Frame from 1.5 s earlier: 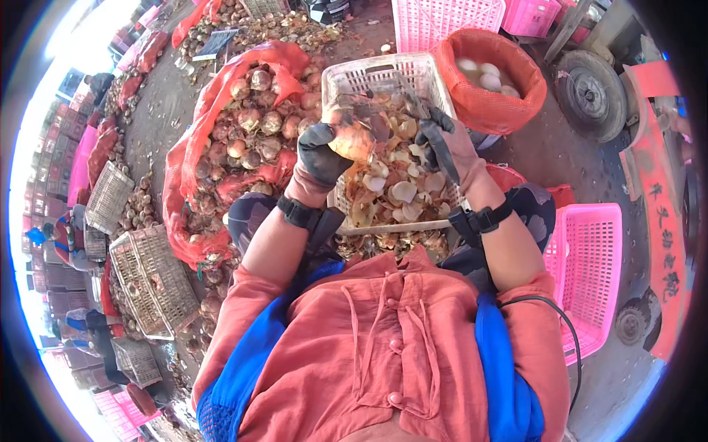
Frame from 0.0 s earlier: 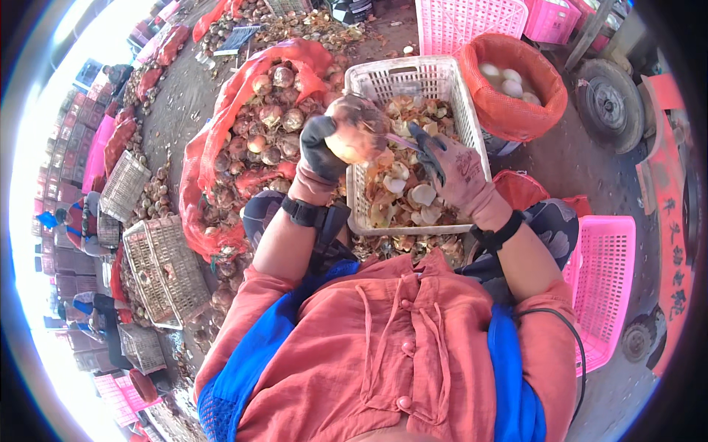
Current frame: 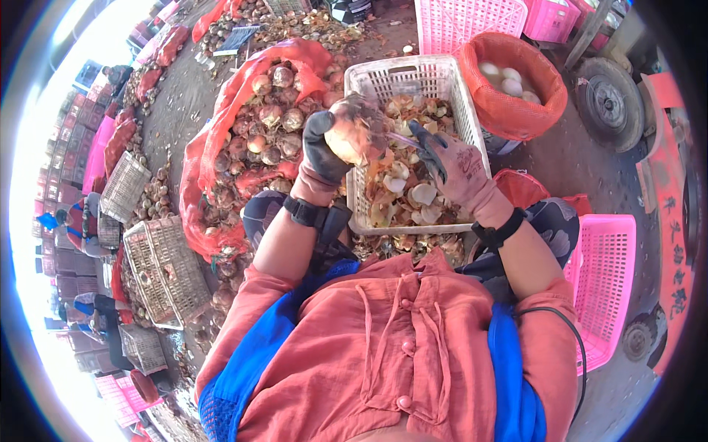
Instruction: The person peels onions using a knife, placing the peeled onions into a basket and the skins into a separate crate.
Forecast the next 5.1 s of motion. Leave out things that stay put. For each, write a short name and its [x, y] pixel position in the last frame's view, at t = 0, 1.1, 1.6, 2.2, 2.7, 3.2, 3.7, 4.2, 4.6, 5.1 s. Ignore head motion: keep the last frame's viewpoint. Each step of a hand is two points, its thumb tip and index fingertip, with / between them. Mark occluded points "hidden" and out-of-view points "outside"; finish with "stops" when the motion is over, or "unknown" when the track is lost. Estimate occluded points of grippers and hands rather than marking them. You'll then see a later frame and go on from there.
large onion: [356, 130] [369, 146] [386, 162] [392, 169] [393, 139] [389, 158] [367, 127] [376, 125] [387, 135] [366, 123]
paring knife: [407, 141] [417, 153] [415, 158] [458, 134] [417, 158] [415, 149] [439, 121] [405, 133] [415, 122] [425, 133]
left hand: [330, 120]/[362, 100] [344, 139]/[374, 122] [361, 144]/[401, 138] [383, 168]/[395, 146] [379, 140]/[394, 137] [385, 160]/[393, 147] [355, 134]/[363, 110] [368, 133]/[372, 109] [376, 144]/[381, 118] [356, 129]/[357, 104]
right hand: [432, 164]/[418, 129] [429, 176]/[417, 153] [421, 171]/[411, 137] [469, 133]/[454, 127] [415, 170]/[416, 121] [412, 153]/[414, 138] [433, 140]/[430, 137] [425, 159]/[413, 115] [420, 137]/[415, 122] [419, 153]/[421, 112]

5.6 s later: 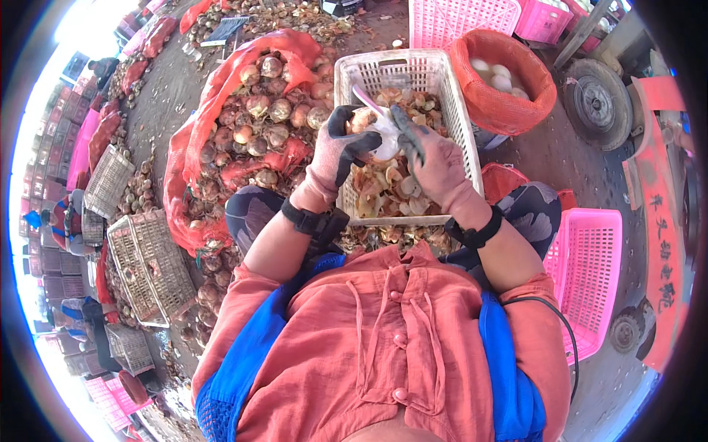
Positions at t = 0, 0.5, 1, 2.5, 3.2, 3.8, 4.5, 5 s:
large onion: [375, 135] [356, 112] [361, 130] [363, 147] [365, 140] [369, 128] [383, 156] [357, 127]
paring knife: [387, 117] [420, 112] [414, 136] [409, 158] [397, 154] [419, 135] [399, 125] [405, 153]
left hand: [373, 137]/[367, 116] [342, 117]/[350, 95] [352, 131]/[357, 106] [362, 136]/[370, 125] [350, 121]/[359, 120] [358, 124]/[365, 107] [384, 161]/[388, 130] [342, 139]/[357, 96]
right hand: [404, 143]/[398, 109] [424, 133]/[416, 120] [431, 152]/[418, 150] [418, 171]/[419, 191] [402, 176]/[406, 175] [429, 160]/[424, 123] [417, 154]/[405, 129] [413, 152]/[409, 153]

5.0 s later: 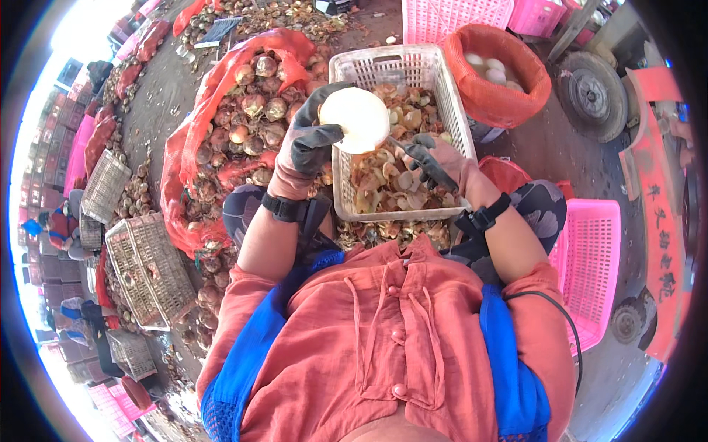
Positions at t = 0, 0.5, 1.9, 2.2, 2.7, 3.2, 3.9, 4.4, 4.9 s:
large onion: [354, 120] [379, 105] [349, 109] [359, 113] [354, 117] [371, 117] [361, 114] [368, 122] [379, 134]
paring knife: [403, 147] [412, 92] [382, 123] [370, 119] [397, 123] [409, 115] [388, 108] [375, 117] [393, 105]
left hand: [340, 133]/[354, 91] [373, 120]/[385, 93] [338, 122]/[359, 84] [357, 128]/[363, 92] [341, 128]/[358, 92] [363, 123]/[378, 95] [362, 124]/[361, 91] [380, 133]/[378, 107] [388, 149]/[385, 113]
right hand: [410, 146]/[406, 147] [411, 111]/[395, 104] [401, 142]/[407, 89] [387, 138]/[399, 83] [408, 138]/[411, 97] [404, 125]/[394, 118] [402, 132]/[407, 93] [406, 143]/[388, 110] [410, 126]/[401, 108]

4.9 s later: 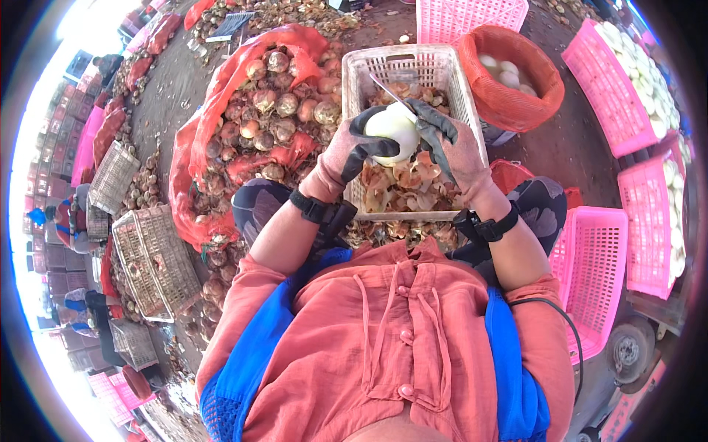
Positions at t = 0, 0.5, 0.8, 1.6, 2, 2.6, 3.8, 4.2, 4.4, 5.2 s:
large onion: [391, 135] [383, 114] [383, 108] [379, 92] [382, 103] [365, 99] [359, 96] [374, 94] [368, 89] [345, 89]
paring knife: [405, 105] [422, 120] [412, 102] [404, 103] [413, 95] [403, 116] [457, 103] [430, 92] [401, 104] [421, 103]
left hand: [399, 149]/[396, 113] [370, 125]/[383, 94] [375, 115]/[383, 86] [363, 87]/[385, 75] [366, 92]/[389, 83] [347, 97]/[366, 77] [336, 88]/[364, 78] [356, 87]/[377, 78] [350, 88]/[371, 75] [324, 86]/[354, 75]
right hand: [422, 127]/[413, 109] [424, 136]/[419, 131] [418, 111]/[404, 125] [417, 127]/[423, 84] [426, 118]/[422, 89] [417, 132]/[417, 87] [442, 117]/[443, 92] [422, 106]/[410, 89] [408, 128]/[418, 84] [431, 123]/[445, 89]

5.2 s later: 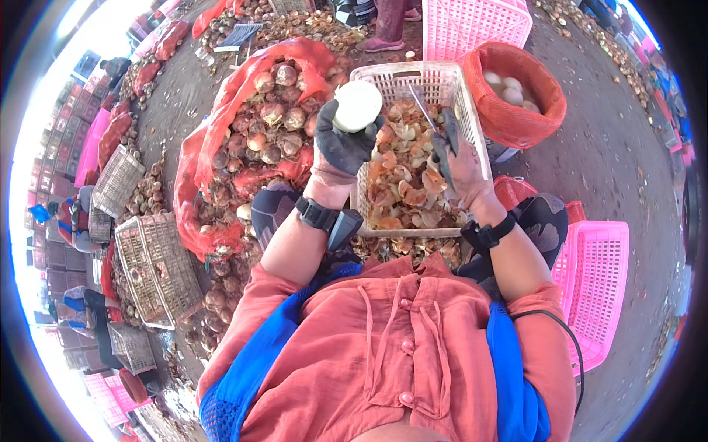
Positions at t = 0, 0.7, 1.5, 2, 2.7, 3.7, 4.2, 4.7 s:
large onion: [357, 106] [350, 98] [443, 135] [456, 142] hidden hidden hidden hidden
paring knife: [430, 122] [437, 131] [453, 94] [461, 103] [462, 134] [417, 145] [412, 151] [416, 154]
reddish-brown onion: hidden hidden hidden hidden [265, 201] [265, 201] [268, 199] [283, 183]
left hand: [337, 102]/[366, 92] [319, 101]/[356, 86] [415, 143]/[417, 103] [385, 114]/[394, 112] [359, 175]/[350, 157] [294, 231]/[290, 232] [285, 188]/[274, 180] [298, 186]/[279, 177]
right hand: [440, 141]/[454, 108] [437, 144]/[444, 133] [467, 124]/[434, 120] [472, 129]/[444, 127] [466, 131]/[452, 127] [418, 164]/[416, 163] [413, 167]/[412, 167] [414, 170]/[414, 171]

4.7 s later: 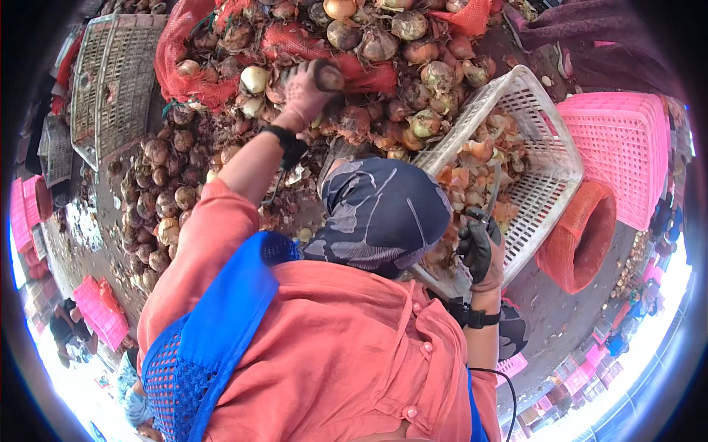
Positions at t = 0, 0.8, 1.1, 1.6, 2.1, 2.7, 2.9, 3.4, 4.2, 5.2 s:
paring knife: [489, 207] [482, 201] hidden hidden hidden hidden hidden [544, 201] [552, 253] [538, 258]
tan pointed onion: hidden hidden [302, 130] [302, 130] [302, 130] [309, 122] [311, 119] [562, 165] [562, 234] [527, 256]
small pale onion: [254, 78] [254, 78] [254, 78] [299, 98] [333, 115] [344, 113] [344, 113] hidden hidden hidden
yellow-brown onion: hidden [320, 90] [347, 110] [358, 148] [358, 148] [358, 148] [358, 148] hidden hidden hidden
left hand: [341, 92]/[327, 64] [304, 79]/[299, 69] [361, 126]/[349, 93] [271, 93]/[249, 82] [372, 133]/[375, 107] [320, 116]/[306, 113] [301, 112]/[311, 105] [525, 196]/[580, 115] [555, 234]/[579, 194] [522, 257]/[552, 215]
right hand: [474, 221]/[471, 214] [468, 219]/[465, 212] [463, 222]/[462, 212] [459, 230]/[456, 214] [463, 233]/[458, 217] [455, 237]/[459, 216] [458, 233]/[458, 216] [535, 223]/[514, 198] [533, 275]/[556, 265] [520, 278]/[555, 262]

